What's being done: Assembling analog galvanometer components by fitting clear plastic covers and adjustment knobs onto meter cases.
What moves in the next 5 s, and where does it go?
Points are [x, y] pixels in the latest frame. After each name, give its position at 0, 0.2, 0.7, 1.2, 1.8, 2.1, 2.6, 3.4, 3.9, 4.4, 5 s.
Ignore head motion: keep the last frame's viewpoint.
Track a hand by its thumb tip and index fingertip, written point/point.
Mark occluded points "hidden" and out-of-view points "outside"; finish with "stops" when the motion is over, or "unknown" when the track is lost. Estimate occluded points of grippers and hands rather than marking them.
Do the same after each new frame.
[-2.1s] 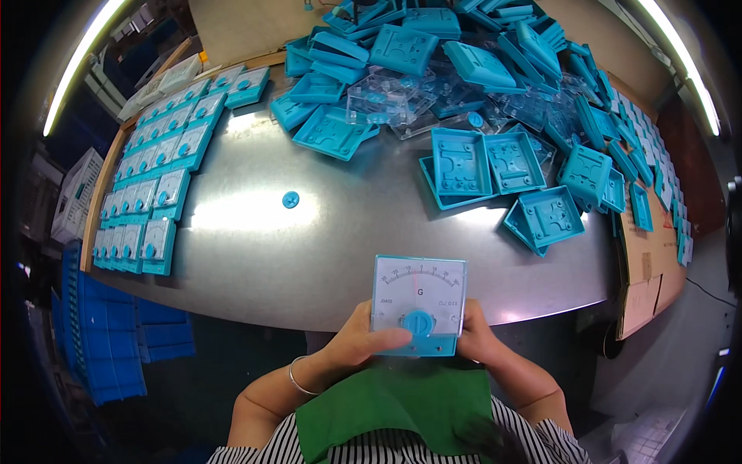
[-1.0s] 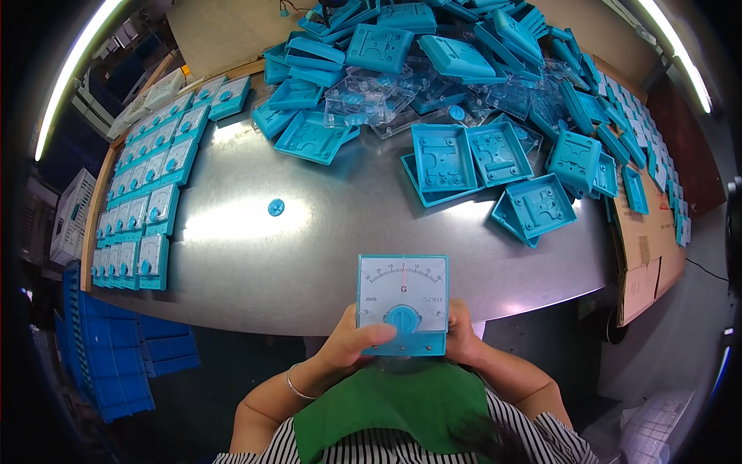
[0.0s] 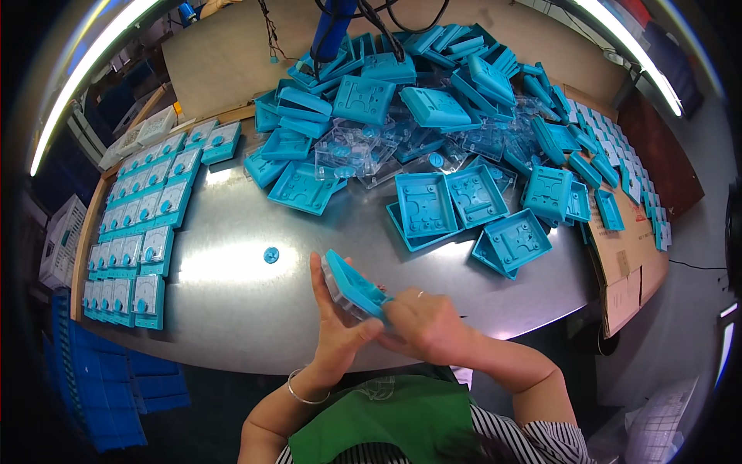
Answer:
teal galvanometer with clear cover: [354, 287] [332, 314] [350, 328] [316, 333] [336, 327] [348, 329] [346, 333] [264, 217] [205, 177] stops
teal plastic back case: [425, 205] [425, 205] [420, 196] [402, 305] [375, 329] [376, 333] [373, 336] [275, 227] hidden hidden hidden
thin black adjusting tool: hidden hidden hidden [481, 325] hidden hidden hidden [408, 328] hidden hidden hidden
left hand: [382, 332]/[318, 262] [347, 340]/[299, 270] [343, 354]/[327, 281] [311, 368]/[298, 290] [361, 375]/[326, 292] [373, 378]/[340, 297] [374, 381]/[341, 303] [252, 247]/[253, 216] [199, 203]/[194, 174] [347, 323]/[349, 305] [349, 316]/[360, 293]
right hand: [383, 332]/[394, 313] [397, 298]/[400, 281] [431, 230]/[431, 225] [436, 289]/[439, 287] [401, 374]/[394, 305] [395, 381]/[393, 312] [389, 384]/[388, 315] [355, 275]/[337, 251] [593, 225]/[589, 220] [615, 192]/[615, 183] [638, 201]/[644, 195]

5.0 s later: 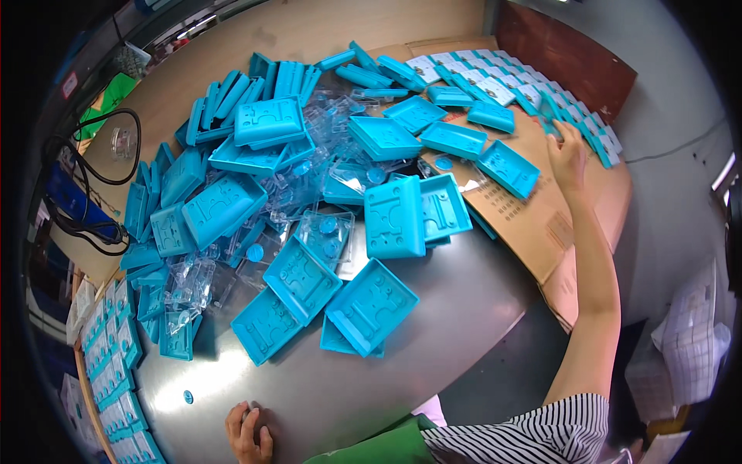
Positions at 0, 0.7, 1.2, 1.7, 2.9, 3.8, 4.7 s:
teal galvanometer with white dial: [551, 125] [268, 428] [281, 443] [278, 437] [221, 432] [216, 434] [274, 434]
clear cover with teal knob: hidden hidden hidden hidden [277, 428] [278, 421] [258, 423]
thin black adjusting tool: hidden [268, 463] outside [269, 451] hidden hidden hidden
left hand: [261, 431]/[256, 412] [260, 434]/[276, 412] [282, 451]/[292, 429] [287, 450]/[289, 432] [229, 443]/[227, 428] [224, 445]/[222, 430] [243, 436]/[267, 421]
right hand: [546, 135]/[551, 123] [250, 419]/[235, 404] [246, 442]/[236, 438] [242, 392]/[230, 388] [310, 421]/[291, 411] [309, 440]/[273, 414] [293, 444]/[263, 412]

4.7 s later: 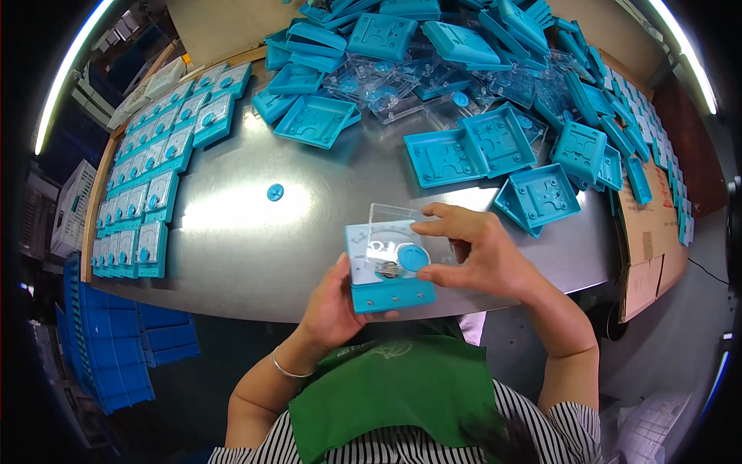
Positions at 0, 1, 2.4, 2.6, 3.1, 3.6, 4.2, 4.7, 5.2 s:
teal galvanometer with white dial: [388, 267] [403, 274] [404, 284] [405, 284] [401, 276] [356, 241] [355, 283] [350, 268] [334, 268]
clear cover with teal knob: [401, 239] [391, 259] [395, 267] [400, 269] [405, 259] [320, 229] [324, 276] [321, 268] [288, 271]
teal plastic back case: [443, 158] [443, 158] [443, 158] [443, 158] [443, 158] [443, 158] [444, 238] [396, 260] [352, 267]
left hand: [341, 255]/[378, 251] [372, 281]/[398, 265] [385, 310]/[404, 284] [387, 311]/[405, 286] [385, 302]/[403, 276] [370, 286]/[322, 205] [348, 320]/[335, 223] [367, 318]/[334, 225] [366, 315]/[325, 227]
right hand: [429, 280]/[421, 228] [421, 295]/[411, 247] [409, 318]/[409, 311] [408, 320]/[408, 313] [417, 306]/[414, 295] [385, 298]/[389, 269] [439, 215]/[434, 195] [415, 308]/[418, 235] [374, 327]/[376, 251]

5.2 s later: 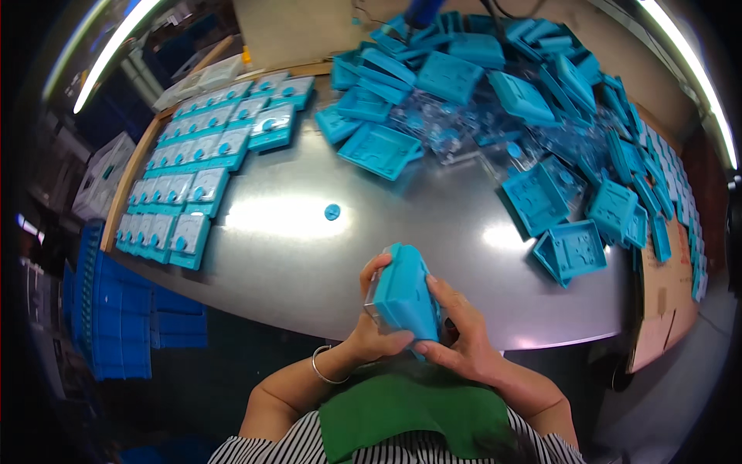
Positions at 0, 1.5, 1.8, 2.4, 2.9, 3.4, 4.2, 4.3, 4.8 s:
teal galvanometer with white dial: [384, 292] [261, 165] stops
clear cover with teal knob: [373, 292] hidden hidden hidden hidden [260, 158] stops
teal galvanometer with white dial: hidden hidden hidden [666, 165] [679, 186] [625, 176] [539, 192] [495, 229] [444, 297]
teal galvanometer with white dial: hidden hidden hidden hidden [674, 177] [643, 166] [502, 214] stops
teal galvanometer with white dial: hidden hidden hidden hidden [679, 189] [626, 200] stops
thin black adjusting tool: hidden hidden hidden [674, 209] hidden hidden hidden hidden [476, 305]
left hand: [411, 339]/[384, 253] [428, 277]/[440, 255] [432, 280]/[440, 263] [427, 278]/[432, 258] [434, 275]/[441, 252] [450, 279]/[461, 260] [448, 289]/[463, 271] [447, 267]/[470, 258] [440, 310]/[444, 291]
right hand: [415, 351]/[430, 282] [661, 186]/[659, 192] [655, 176]/[650, 163] [661, 178]/[660, 175] [682, 214]/[682, 203] [632, 216]/[622, 196] [539, 240]/[541, 239] [495, 282]/[493, 276] [522, 248]/[514, 229]

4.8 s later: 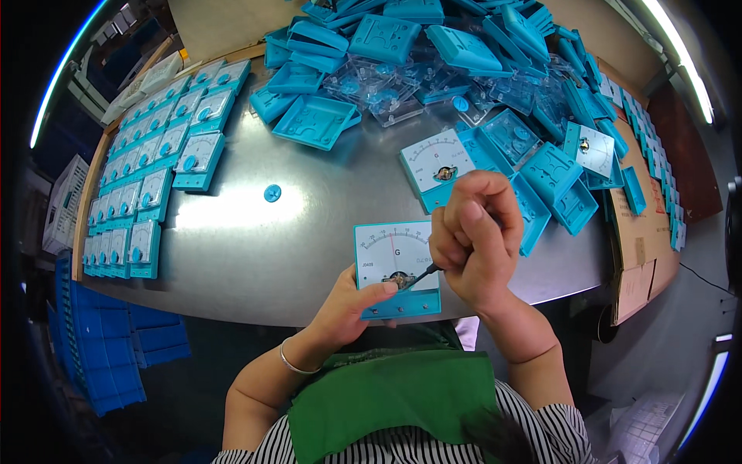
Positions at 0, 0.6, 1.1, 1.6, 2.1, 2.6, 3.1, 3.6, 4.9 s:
teal galvanometer with white dial: [397, 269] [405, 285] [397, 277] [380, 259] [308, 240] [311, 243] [322, 245] [396, 278] [401, 291]
clear cover with teal knob: hidden hidden hidden [395, 108] [408, 239] [406, 245] [413, 248] [394, 256] [403, 282]
thin black adjusting tool: [422, 276] [424, 299] [428, 282] [459, 278] [482, 276] [498, 274] hidden hidden hidden
left hand: [392, 284]/[397, 262] [401, 303]/[410, 281] [399, 307]/[398, 284] [383, 284]/[385, 260] [310, 272]/[317, 245] [305, 263]/[308, 243] [315, 263]/[319, 244] [344, 260]/[386, 259] [385, 304]/[398, 287]
right hand: [468, 204]/[455, 184] [482, 257]/[448, 263] [471, 187]/[451, 205] [402, 120]/[404, 112] [409, 214]/[389, 199] [418, 277]/[417, 239] [429, 283]/[420, 244] [416, 291]/[404, 247] [421, 321]/[412, 277]

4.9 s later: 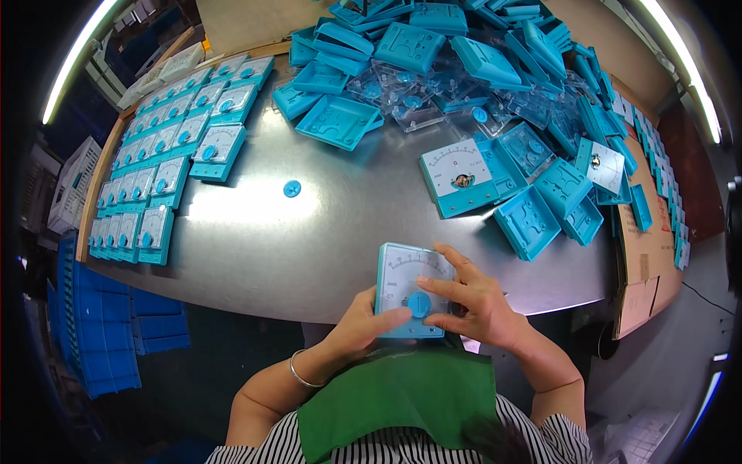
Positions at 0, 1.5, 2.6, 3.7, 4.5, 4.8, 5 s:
teal galvanometer with white dial: [415, 291] [415, 301] [342, 243] [312, 280] [308, 263] [217, 234] [201, 201]
clear cover with teal knob: [417, 282] [416, 290] [323, 246] [282, 278] [293, 265] [215, 230] [199, 193]
teal plastic back case: [337, 122] [337, 122] [337, 122] [390, 235] [328, 259] [231, 240] [214, 216]
thin black adjusting tool: hidden hidden [452, 264] hidden hidden [536, 253] [530, 240]
left hand: [400, 302]/[411, 287] [397, 322]/[414, 307] [365, 288]/[304, 214] [319, 320]/[282, 231] [338, 297]/[301, 223] [231, 246]/[206, 208] [212, 204]/[191, 179]
right hand: [433, 321]/[428, 278] [418, 325]/[412, 315] [365, 294]/[380, 269] [408, 272]/[400, 215] [356, 311]/[351, 241] [459, 234]/[454, 203] [474, 212]/[466, 195]

